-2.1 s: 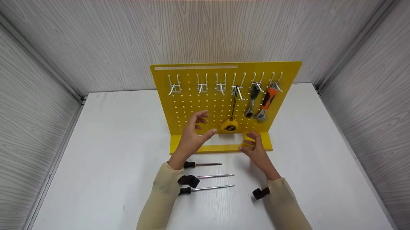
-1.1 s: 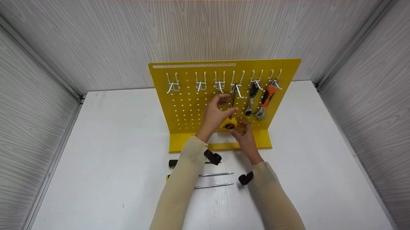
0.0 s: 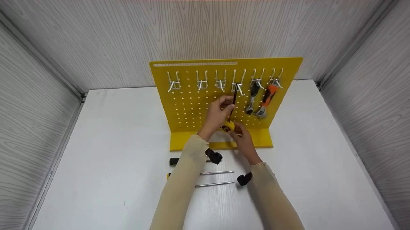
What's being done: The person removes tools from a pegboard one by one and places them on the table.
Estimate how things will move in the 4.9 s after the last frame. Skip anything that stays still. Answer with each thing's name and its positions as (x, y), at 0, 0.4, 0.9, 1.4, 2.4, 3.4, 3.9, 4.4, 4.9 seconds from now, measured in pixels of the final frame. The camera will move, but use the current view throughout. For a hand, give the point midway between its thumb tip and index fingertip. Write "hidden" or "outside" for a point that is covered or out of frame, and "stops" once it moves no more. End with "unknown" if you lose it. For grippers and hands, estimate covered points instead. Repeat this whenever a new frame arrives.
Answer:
yellow tape measure with black strap: (227, 127) (226, 128) (227, 129) (228, 131) (231, 138) (242, 143) (249, 147) (256, 149) (261, 152)
left hand: (232, 99) (232, 100) (233, 100) (233, 102) (237, 109) (234, 115) (231, 121) (230, 128) (228, 134)
right hand: (227, 124) (227, 126) (228, 126) (229, 128) (232, 134) (243, 138) (250, 140) (257, 140) (261, 141)

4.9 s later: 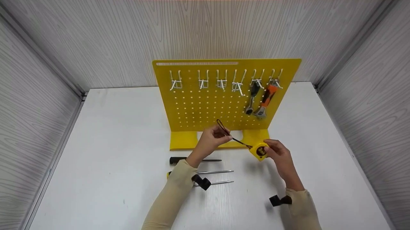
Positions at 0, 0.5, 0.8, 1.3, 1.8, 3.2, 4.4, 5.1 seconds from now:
yellow tape measure with black strap: (260, 151) (266, 152) (270, 153) (271, 154) (271, 155) (268, 156) stops
left hand: (228, 133) (229, 137) (229, 142) (229, 148) (230, 153) (227, 159) (225, 159) (228, 155)
right hand: (261, 141) (266, 141) (269, 141) (270, 142) (270, 144) (265, 145) (266, 149) (270, 147)

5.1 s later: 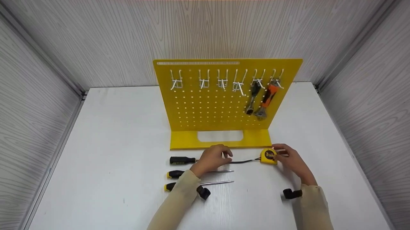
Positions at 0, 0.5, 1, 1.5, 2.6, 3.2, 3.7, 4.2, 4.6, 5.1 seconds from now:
ratchet wrench with dark green handle: (253, 98) (253, 98) (253, 98) (253, 98) (253, 98) (253, 99) (251, 100) (252, 103) (253, 105) (258, 107)
left hand: (229, 155) (231, 145) (234, 130) (236, 115) (248, 96) (250, 94) (249, 95) (250, 95) (251, 98) (256, 101)
right hand: (270, 147) (271, 141) (271, 131) (264, 125) (248, 111) (247, 109) (245, 112) (245, 115) (244, 118) (249, 120)

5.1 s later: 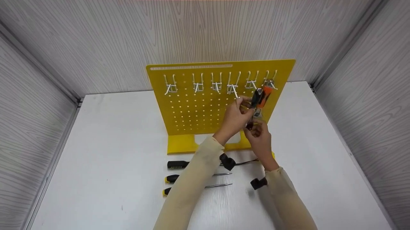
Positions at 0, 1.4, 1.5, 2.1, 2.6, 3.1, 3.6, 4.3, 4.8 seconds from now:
ratchet wrench with dark green handle: (254, 109) (251, 130) (252, 131) (253, 141) (254, 149) (253, 159) (252, 164) (256, 172) (257, 173)
left hand: (251, 102) (246, 121) (245, 123) (240, 135) (237, 147) (236, 159) (236, 164) (239, 171) (239, 172)
right hand: (245, 122) (253, 139) (254, 139) (263, 142) (266, 146) (267, 153) (265, 161) (269, 168) (269, 168)

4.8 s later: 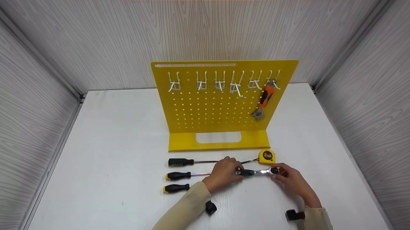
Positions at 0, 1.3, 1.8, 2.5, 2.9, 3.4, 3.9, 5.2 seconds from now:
left hand: (240, 171) (238, 171) (239, 170) (240, 159) (241, 147) (249, 123) (252, 111) (263, 95)
right hand: (269, 168) (268, 167) (269, 167) (275, 157) (277, 146) (269, 129) (263, 121) (256, 113)

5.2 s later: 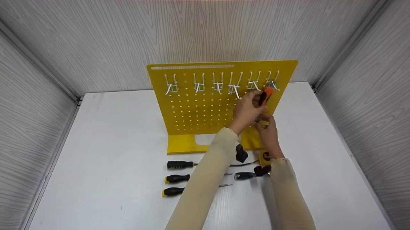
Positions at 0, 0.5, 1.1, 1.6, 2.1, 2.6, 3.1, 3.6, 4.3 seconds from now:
adjustable wrench with orange handle: (263, 101) (263, 103) (265, 107) (268, 109) (271, 111) (267, 117) (257, 123) (253, 130) (249, 143)
left hand: (262, 97) (261, 97) (261, 99) (264, 101) (267, 103) (263, 111) (252, 116) (247, 124) (238, 132)
right hand: (255, 115) (254, 118) (255, 123) (259, 126) (262, 128) (261, 136) (257, 144) (258, 149) (262, 158)

